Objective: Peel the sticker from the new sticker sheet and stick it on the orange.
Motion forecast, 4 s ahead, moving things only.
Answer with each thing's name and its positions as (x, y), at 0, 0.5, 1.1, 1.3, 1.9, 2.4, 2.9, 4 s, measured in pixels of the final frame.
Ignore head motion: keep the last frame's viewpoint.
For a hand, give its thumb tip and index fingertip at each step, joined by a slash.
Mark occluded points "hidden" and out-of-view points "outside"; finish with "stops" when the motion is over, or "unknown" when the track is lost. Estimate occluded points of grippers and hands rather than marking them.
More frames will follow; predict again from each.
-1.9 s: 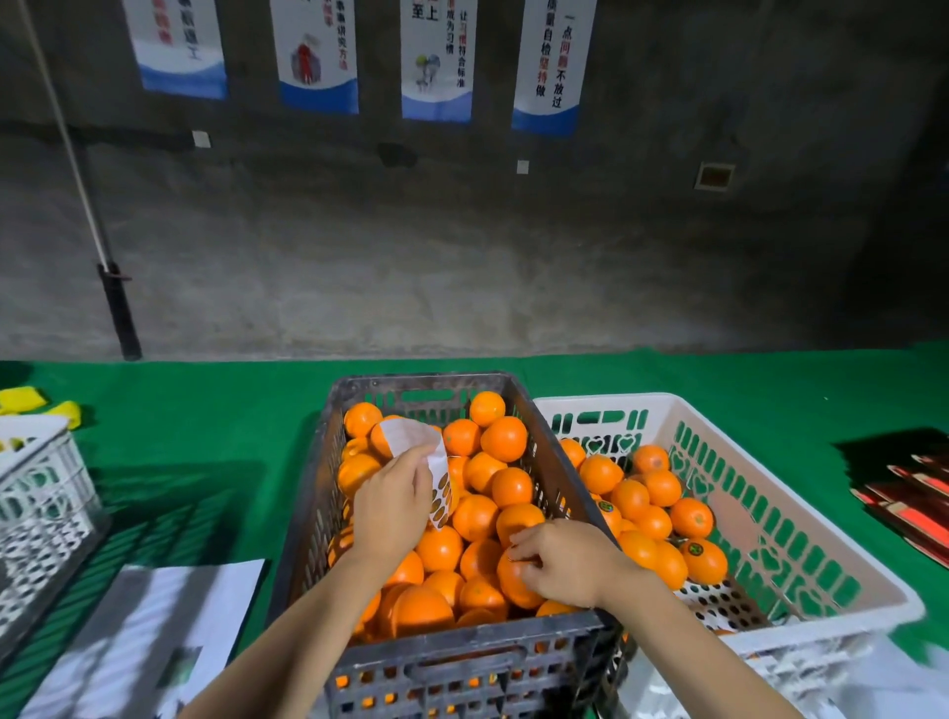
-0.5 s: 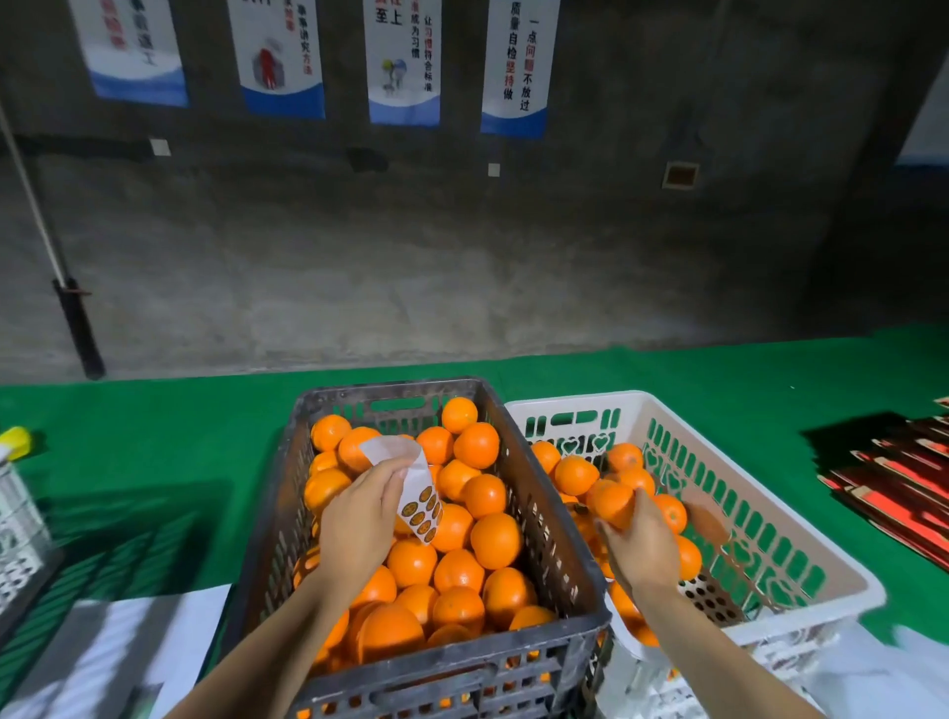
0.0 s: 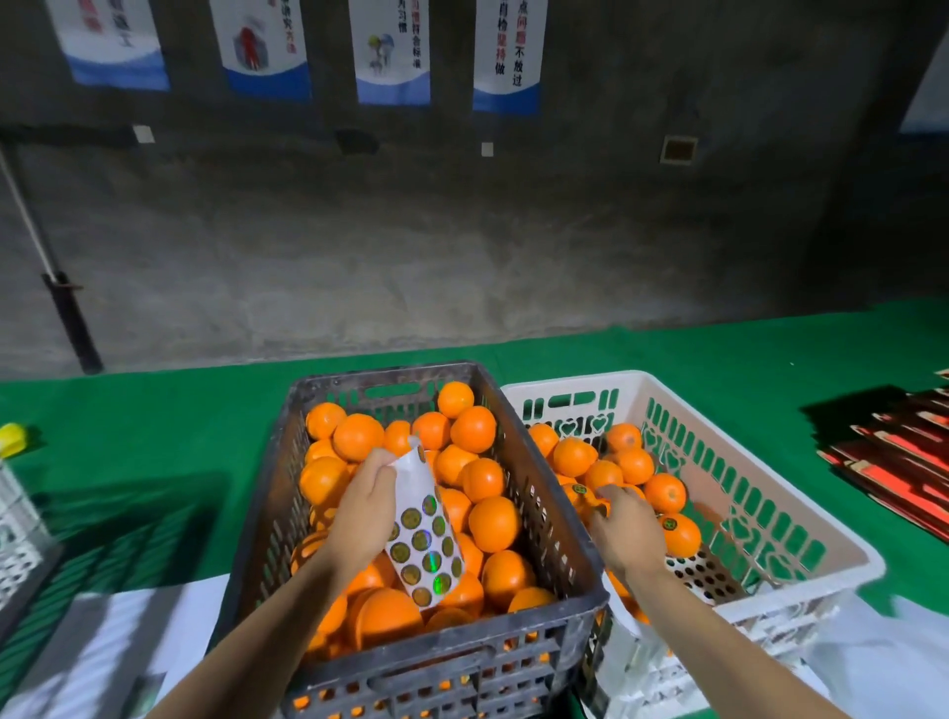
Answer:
sticker sheet: (420, 531) (409, 549) (421, 554) (432, 538) (447, 530) (444, 547) (424, 549) (439, 564)
round sticker: hidden hidden (418, 468) (449, 458) (442, 472) (433, 472) (425, 471) (437, 480)
left hand: (387, 464)/(401, 481) (388, 456)/(396, 494) (383, 457)/(404, 478) (397, 457)/(395, 452) (429, 478)/(436, 458) (415, 475)/(427, 465) (413, 471)/(422, 460) (422, 482)/(432, 469)
right hand: (600, 507)/(598, 493) (453, 425)/(445, 433) (395, 495)/(405, 470) (426, 474)/(429, 460) (438, 476)/(444, 489) (431, 491)/(425, 471) (420, 497)/(404, 493) (447, 486)/(442, 512)

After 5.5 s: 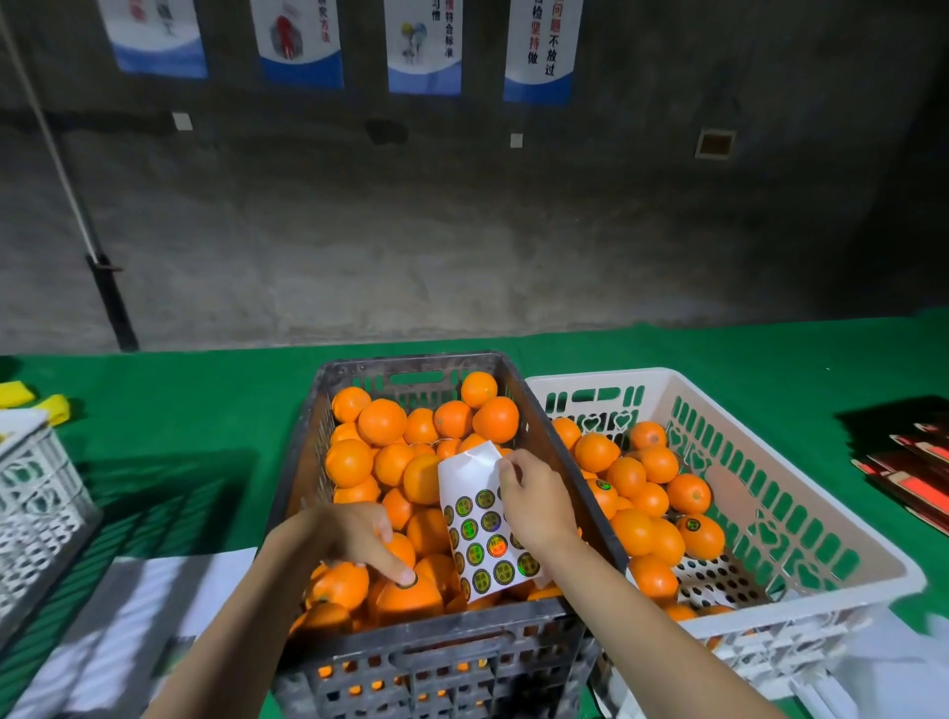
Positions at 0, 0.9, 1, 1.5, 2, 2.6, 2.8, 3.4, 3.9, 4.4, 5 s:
sticker sheet: (483, 522) (487, 517) (490, 516) (471, 571) (468, 578) (478, 555) (454, 525) (444, 519) (424, 523) (442, 501) (476, 490)
orange: (408, 599) (418, 576) (415, 517) (437, 491) (456, 491) (487, 464) (533, 429) (600, 449) (629, 536) stops
round sticker: (405, 580) (417, 535) (418, 529) (426, 502) hidden hidden hidden hidden hidden hidden hidden
left hand: (416, 576)/(398, 553) (446, 595)/(428, 547) (455, 522)/(418, 485) (484, 525)/(433, 427) (487, 535)/(437, 416) (467, 520)/(451, 507) (440, 495)/(431, 495) (439, 451)/(445, 469) (430, 466)/(423, 453) (432, 463)/(421, 453) (435, 472)/(428, 464)
right hand: (506, 458)/(496, 477) (512, 454)/(506, 475) (513, 454)/(508, 475) (454, 469)/(454, 510) (432, 492)/(426, 482) (480, 446)/(472, 461) (507, 422)/(529, 410) (582, 474)/(602, 433) (466, 470)/(447, 486) (485, 471)/(483, 475) (497, 470)/(483, 459)

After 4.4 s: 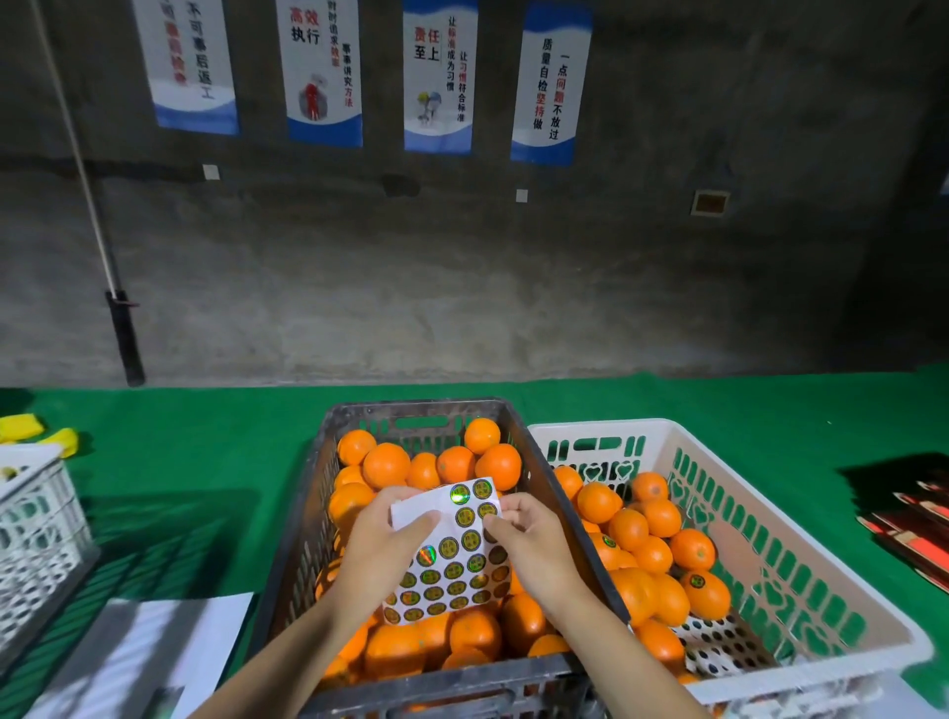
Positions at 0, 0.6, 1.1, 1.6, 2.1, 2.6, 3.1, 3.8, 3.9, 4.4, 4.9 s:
sticker sheet: (445, 550) (479, 539) (468, 559) (452, 569) (453, 571) (453, 569) (413, 524) (424, 537) (426, 538) (425, 548) (424, 549)
round sticker: hidden hidden hidden hidden hidden (451, 528) (471, 537) (474, 620) (475, 619) (474, 622) hidden
left hand: (436, 511)/(425, 501) (439, 519)/(433, 512) (438, 527)/(442, 523) (429, 525)/(443, 527) (431, 527)/(452, 525) (440, 527)/(455, 513) (377, 498)/(391, 489) (393, 504)/(407, 503) (395, 504)/(408, 506) stops
right hand: (488, 520)/(486, 524) (500, 519)/(485, 508) (483, 531)/(467, 517) (449, 528)/(445, 511) (458, 523)/(455, 508) (463, 524)/(457, 522) (480, 533)/(477, 545) (471, 614)/(485, 604) (471, 617)/(489, 607) (506, 614)/(480, 618) (519, 671)/(458, 608)

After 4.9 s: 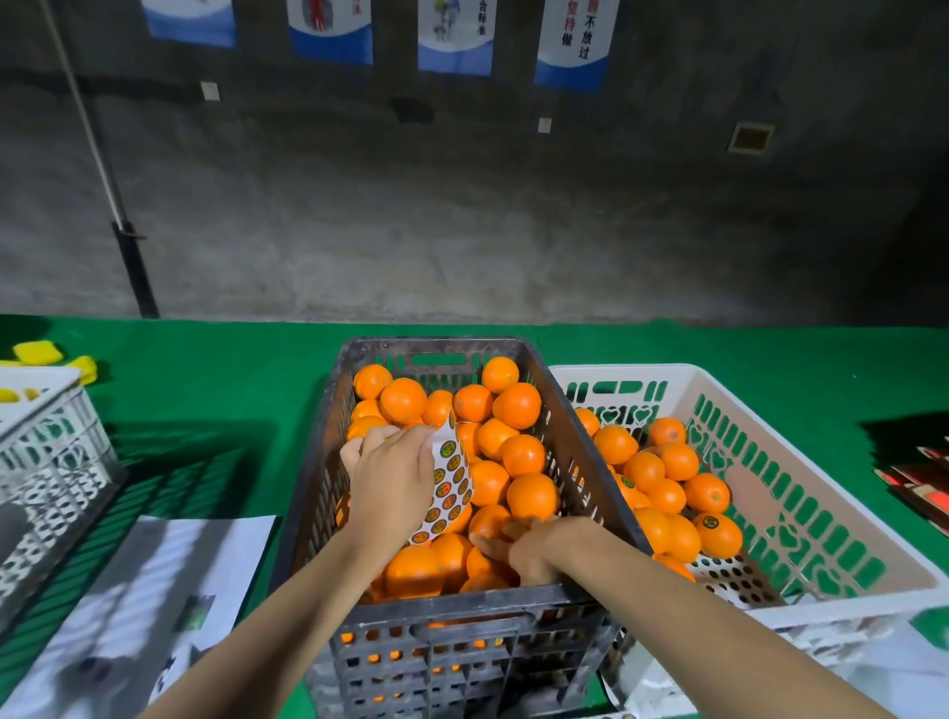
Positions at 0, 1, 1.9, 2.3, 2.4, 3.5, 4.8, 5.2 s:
sticker sheet: (445, 480) (440, 440) (448, 477) (460, 499) (460, 500) (459, 506) (459, 505) (442, 466)
orange: (491, 563) (519, 427) (644, 477) (695, 497) stops
left hand: (421, 441)/(432, 434) (392, 419)/(400, 420) (414, 438)/(420, 434) (422, 449)/(424, 461) (425, 452)/(430, 462) (438, 453)/(449, 462) (448, 450)/(451, 452) (409, 430)/(412, 432)
right hand: (534, 596)/(475, 537) (507, 421)/(514, 423) (563, 432)/(618, 407) (465, 449)/(464, 423) (453, 459)/(459, 414) (467, 456)/(462, 462) (478, 443)/(471, 451) (463, 534)/(466, 537)

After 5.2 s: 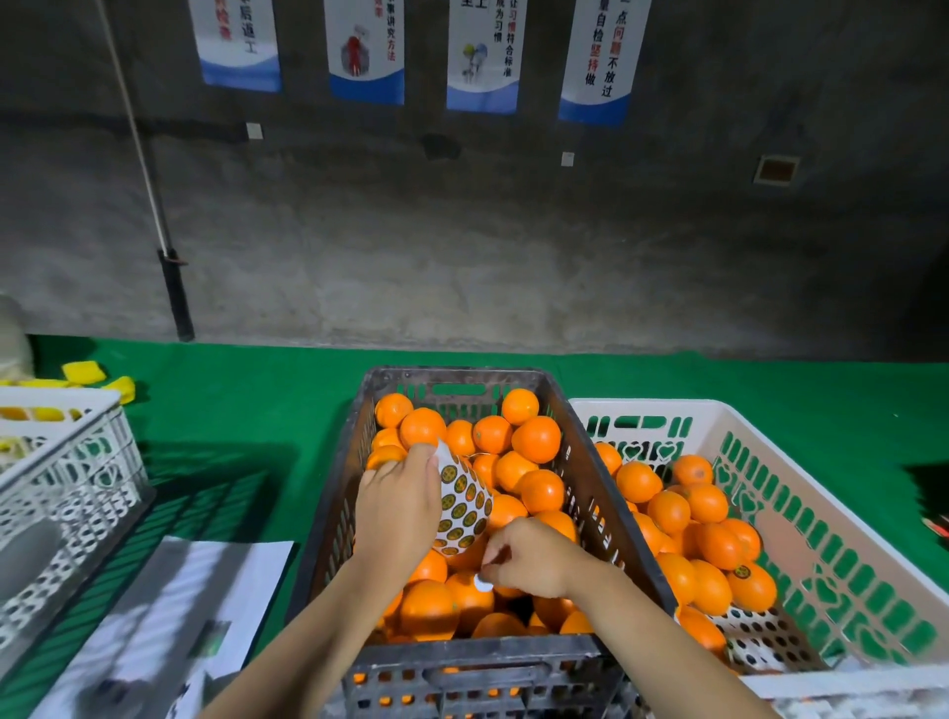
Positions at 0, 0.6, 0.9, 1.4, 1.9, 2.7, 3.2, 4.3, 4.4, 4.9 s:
sticker sheet: (460, 501) (462, 505) (463, 506) (465, 507) (465, 508) (464, 534) (466, 526) (479, 529) (476, 525) (453, 482)
orange: (500, 627) (500, 627) (500, 627) (502, 628) (514, 621) (527, 579) (523, 603) (650, 530) hidden hidden
round sticker: (483, 583) (487, 612) hidden hidden hidden hidden hidden hidden hidden hidden
left hand: (428, 463)/(431, 465) (433, 463)/(435, 467) (435, 461)/(437, 461) (447, 489)/(451, 474) (448, 487)/(452, 473) (445, 486)/(442, 477) (448, 473)/(430, 485) (450, 467)/(441, 496) (451, 465)/(455, 492) (426, 425)/(415, 446)
right hand: (479, 572)/(482, 576) (482, 606)/(500, 621) (467, 608)/(480, 604) (465, 622)/(501, 619) (471, 604)/(490, 572) (518, 519)/(529, 531) (483, 557)/(514, 572) (646, 483)/(639, 501) (656, 476)/(648, 497) (472, 418)/(462, 439)

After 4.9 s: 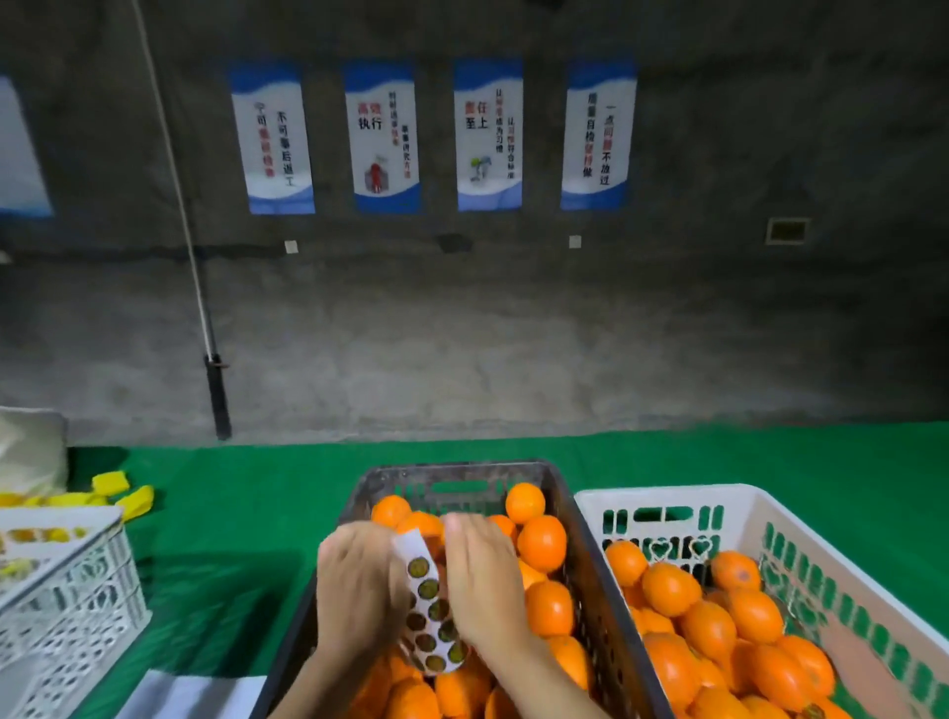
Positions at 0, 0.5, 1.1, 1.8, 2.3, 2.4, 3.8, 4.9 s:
sticker sheet: (427, 605) (419, 590) (430, 569) (441, 578) (434, 585) (438, 581) (436, 581) (430, 584)
round sticker: hidden hidden hidden hidden (440, 554) (440, 557) (570, 505) (537, 665)
left hand: (395, 539)/(388, 562) (377, 557)/(390, 562) (414, 531)/(420, 510) (425, 535)/(407, 579) (420, 535)/(410, 573) (420, 536)/(409, 574) (397, 531)/(399, 567) (393, 533)/(392, 567)
right hand: (447, 527)/(441, 550) (446, 551)/(436, 545) (435, 553)/(437, 531) (436, 553)/(441, 533) (436, 557)/(441, 535) (434, 558)/(440, 542) (564, 510)/(574, 509) (540, 638)/(531, 644)

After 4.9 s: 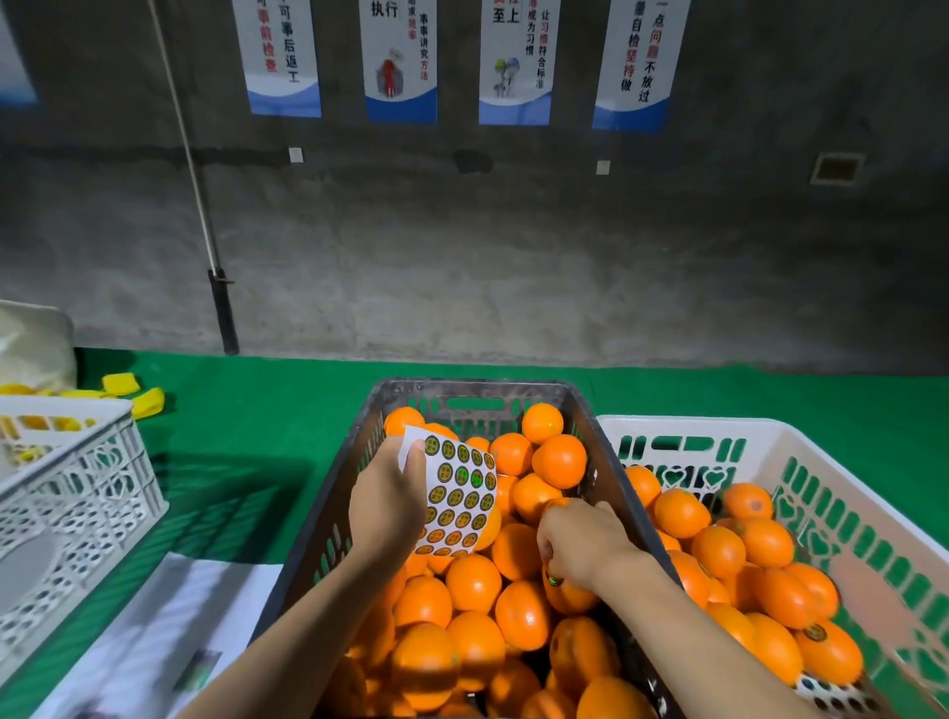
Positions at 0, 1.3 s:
orange: (571, 584) (572, 451)
right hand: (558, 551)/(548, 556) (550, 447)/(578, 410)

